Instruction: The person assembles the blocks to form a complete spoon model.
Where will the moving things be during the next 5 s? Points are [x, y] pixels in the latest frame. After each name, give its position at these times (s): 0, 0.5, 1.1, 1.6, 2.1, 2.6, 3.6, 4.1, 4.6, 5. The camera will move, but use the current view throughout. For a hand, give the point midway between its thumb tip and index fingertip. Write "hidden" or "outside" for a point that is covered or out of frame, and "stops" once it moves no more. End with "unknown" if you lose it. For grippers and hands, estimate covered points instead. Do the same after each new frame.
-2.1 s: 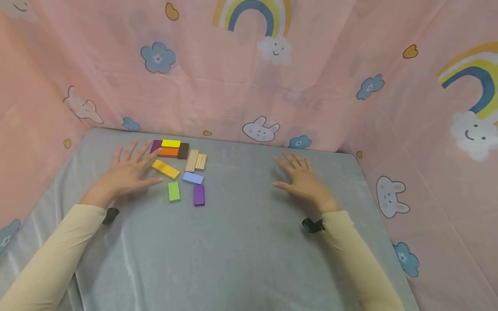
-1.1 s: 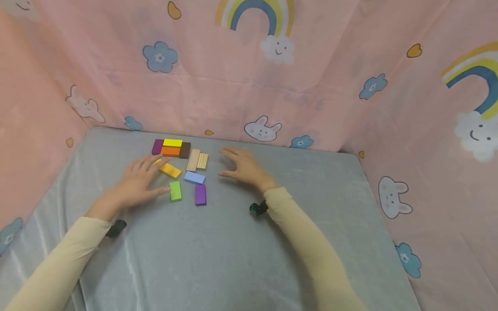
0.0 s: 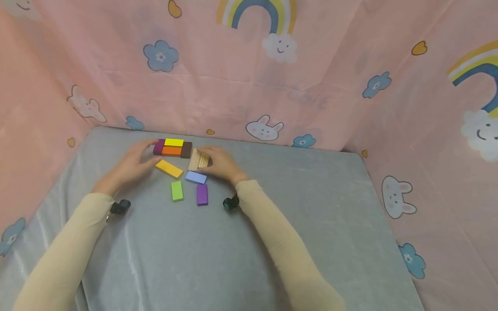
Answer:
long plain wooden block: [195, 159] [194, 159] [197, 157] [216, 169] [250, 186] [265, 201] stops
left hand: [169, 149] [169, 144] [171, 146] [169, 146] [169, 146] [169, 147] [169, 147] [169, 148] [167, 146] [174, 140]
right hand: [205, 160] [203, 159] [207, 157] [226, 169] [260, 187] [273, 202] [272, 206] [272, 206] [273, 207] [274, 210]

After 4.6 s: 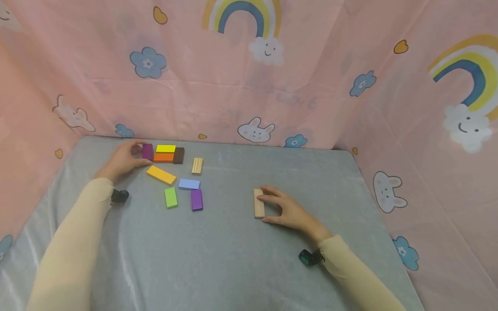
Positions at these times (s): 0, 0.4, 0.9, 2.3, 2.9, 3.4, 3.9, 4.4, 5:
dark purple block: [147, 152] [154, 146] [182, 150] [251, 180] [250, 184] [251, 184] [251, 184] [252, 184] [258, 185]
left hand: [159, 152] [165, 146] [192, 150] [259, 181] [258, 182] [252, 187] [252, 187] [254, 186] [259, 185]

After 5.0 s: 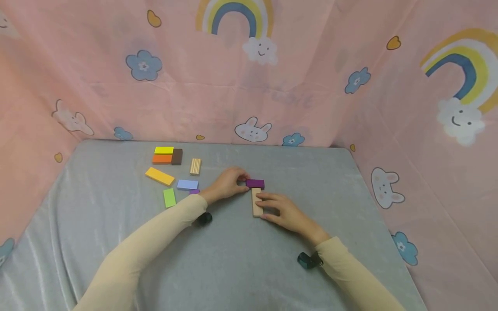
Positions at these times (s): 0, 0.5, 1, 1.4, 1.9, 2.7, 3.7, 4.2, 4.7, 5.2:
left hand: [257, 184] [257, 185] [256, 185] [256, 185] [253, 185] [190, 173] [161, 172] [161, 172] [157, 173] [155, 172]

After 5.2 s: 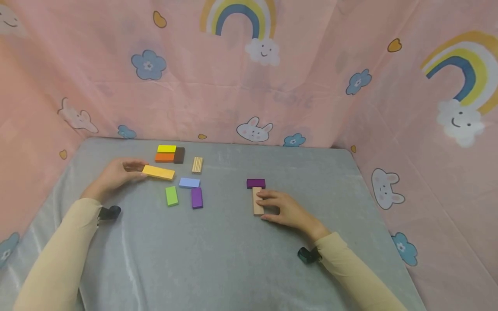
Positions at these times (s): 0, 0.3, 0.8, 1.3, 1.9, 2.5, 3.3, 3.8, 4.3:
long yellow-orange block: [159, 173] [168, 171] [193, 164] [220, 164] [243, 165] [253, 169] [255, 173] stops
left hand: [158, 170] [166, 169] [190, 164] [216, 164] [238, 165] [249, 169] [252, 173] stops

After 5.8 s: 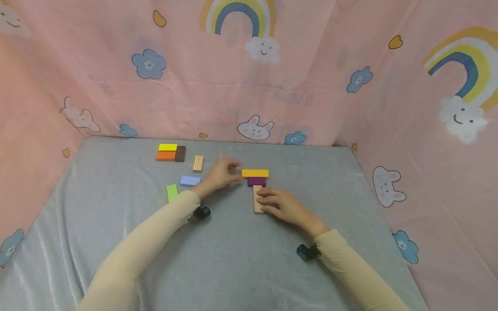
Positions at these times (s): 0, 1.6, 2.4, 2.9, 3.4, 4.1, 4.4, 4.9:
light blue block: [191, 181] [190, 181] [196, 179] [222, 193] [228, 205] [228, 208] [227, 208] [233, 209]
left hand: [248, 172] [195, 179] [200, 181] [226, 197] [234, 210] [234, 204] [236, 206] [240, 209]

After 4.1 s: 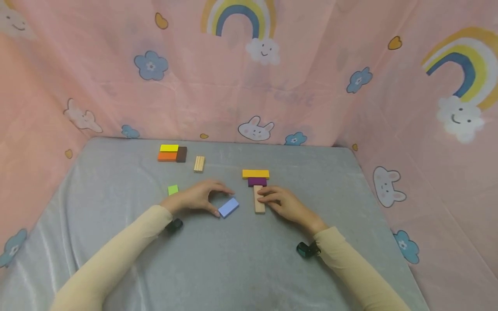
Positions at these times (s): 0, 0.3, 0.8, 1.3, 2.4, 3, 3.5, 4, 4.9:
light blue block: [229, 207] [228, 208] [233, 209] [255, 221] [261, 224] stops
left hand: [235, 204] [236, 206] [241, 208] [260, 221] [266, 226] [266, 226] [266, 225] [266, 224] [263, 215]

